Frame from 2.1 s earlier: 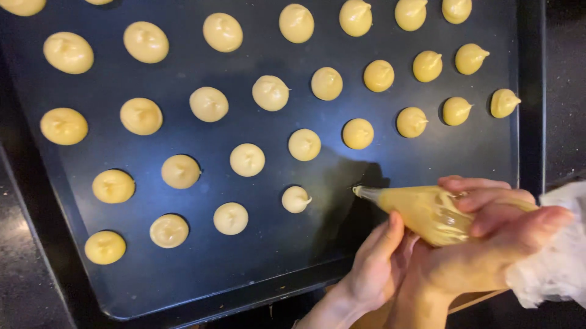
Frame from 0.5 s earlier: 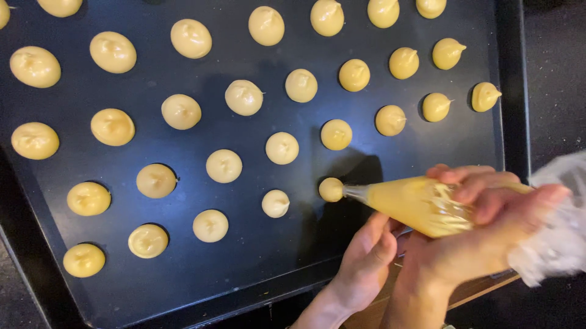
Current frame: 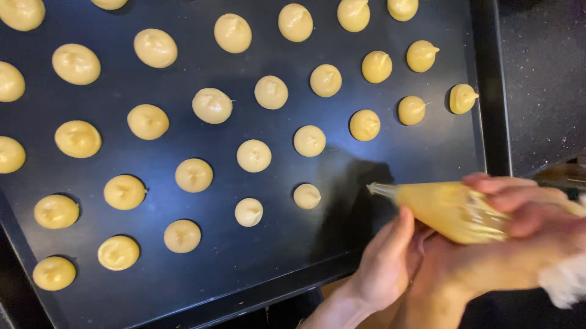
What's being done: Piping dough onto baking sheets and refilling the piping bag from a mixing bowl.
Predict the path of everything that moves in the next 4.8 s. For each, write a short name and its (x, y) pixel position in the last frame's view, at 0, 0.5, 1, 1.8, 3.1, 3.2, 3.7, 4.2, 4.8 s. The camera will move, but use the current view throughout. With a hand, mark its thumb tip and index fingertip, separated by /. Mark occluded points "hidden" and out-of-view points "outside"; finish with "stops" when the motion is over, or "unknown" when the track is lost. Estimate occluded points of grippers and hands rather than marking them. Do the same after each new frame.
clear piping bag of yellow dough: (481, 216) (471, 214) (473, 212) (494, 218) (489, 200) (488, 196) (494, 201) (512, 207) (504, 211)
left hand: (407, 212)/(451, 201) (396, 207)/(437, 200) (393, 208)/(435, 199) (440, 241)/(454, 197) (418, 202)/(456, 194) (421, 206)/(451, 193) (430, 212)/(453, 192) (442, 204)/(483, 200) (436, 207)/(475, 202)
right hand: outside/(524, 230) (584, 237)/(490, 242) (585, 231)/(489, 241) outside/(530, 234) outside/(517, 216) outside/(521, 216) outside/(521, 224) outside/(535, 224) (567, 238)/(533, 228)

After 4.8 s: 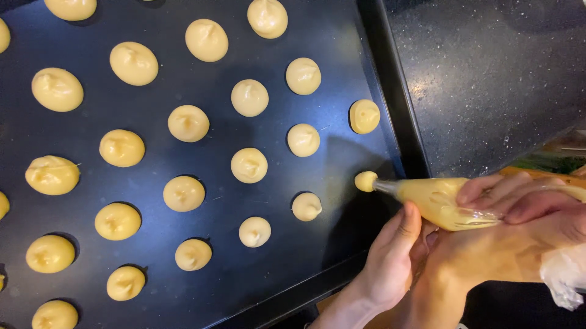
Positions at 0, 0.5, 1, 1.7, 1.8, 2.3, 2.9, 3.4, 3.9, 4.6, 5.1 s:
clear piping bag of yellow dough: (481, 205) (483, 206) (483, 198) outside hidden hidden hidden outside outside outside outside
left hand: (408, 206)/(451, 196) (405, 209)/(451, 197) (423, 237)/(443, 188) unknown
right hand: (548, 230)/(514, 220) (534, 236)/(512, 223) outside/(521, 206) outside outside unknown

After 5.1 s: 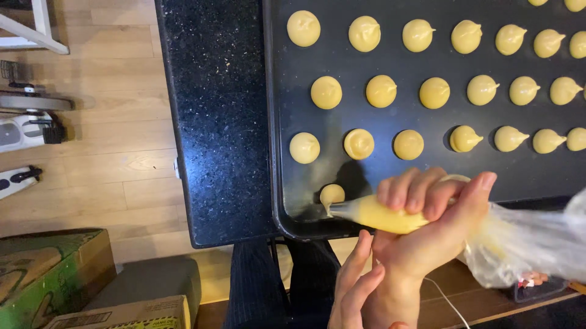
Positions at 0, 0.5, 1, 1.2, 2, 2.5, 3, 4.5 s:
clear piping bag of yellow dough: (440, 210) (481, 235) (491, 218) (496, 216) (497, 204) (530, 216) (546, 217) (562, 207)
left hand: (400, 322)/(375, 266) (408, 286)/(396, 278) (455, 301)/(422, 235) (455, 301)/(422, 235) (452, 303)/(426, 244) (462, 303)/(438, 249) (504, 302)/(466, 231) (502, 312)/(472, 246)
right hand: (503, 185)/(433, 224) (577, 243)/(475, 255) outside/(479, 232) outside/(484, 231) outside/(493, 220) outside/(521, 231) outside/(537, 229) outside/(559, 221)

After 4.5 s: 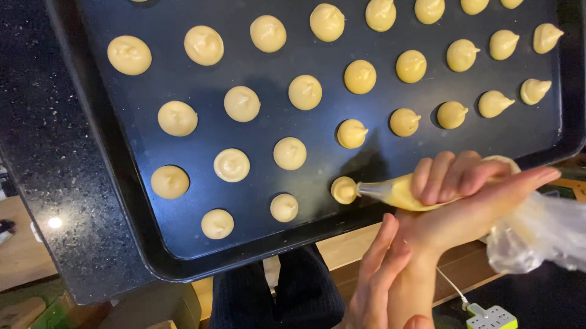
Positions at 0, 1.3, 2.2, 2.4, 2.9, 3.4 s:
clear piping bag of yellow dough: (467, 186) (514, 205) (514, 181) (508, 177) (528, 218) outside
left hand: (422, 311)/(397, 243) (451, 307)/(420, 232) (429, 317)/(404, 249) (426, 320)/(403, 253) (415, 323)/(399, 269) unknown
right hand: (573, 179)/(469, 200) outside/(503, 211) outside/(510, 178) outside/(494, 168) outside/(510, 212) outside

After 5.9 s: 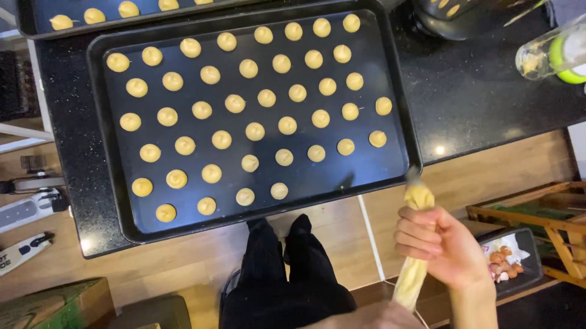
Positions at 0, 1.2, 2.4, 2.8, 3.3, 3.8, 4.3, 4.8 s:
clear piping bag of yellow dough: (417, 256) (357, 210) (361, 218) (358, 210) (360, 204) (404, 212) (543, 188) outside
right hand: (422, 214)/(435, 226) (347, 207)/(353, 200) (341, 201)/(344, 195) (349, 191)/(352, 184) (355, 189)/(361, 184) (410, 186)/(409, 180) (533, 168)/(518, 164) outside

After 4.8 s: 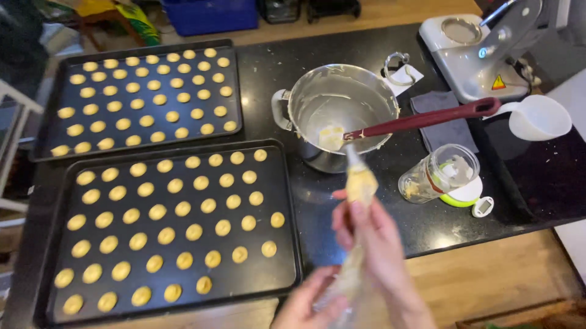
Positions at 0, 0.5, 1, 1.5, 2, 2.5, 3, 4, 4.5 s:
clear piping bag of yellow dough: (359, 228) (385, 174) (357, 154) (303, 170) (236, 235) outside outside outside outside
right hand: (352, 205)/(334, 197) (400, 160)/(371, 171) (361, 149)/(340, 159) (301, 145)/(287, 150) (248, 187)/(242, 180) outside outside unknown

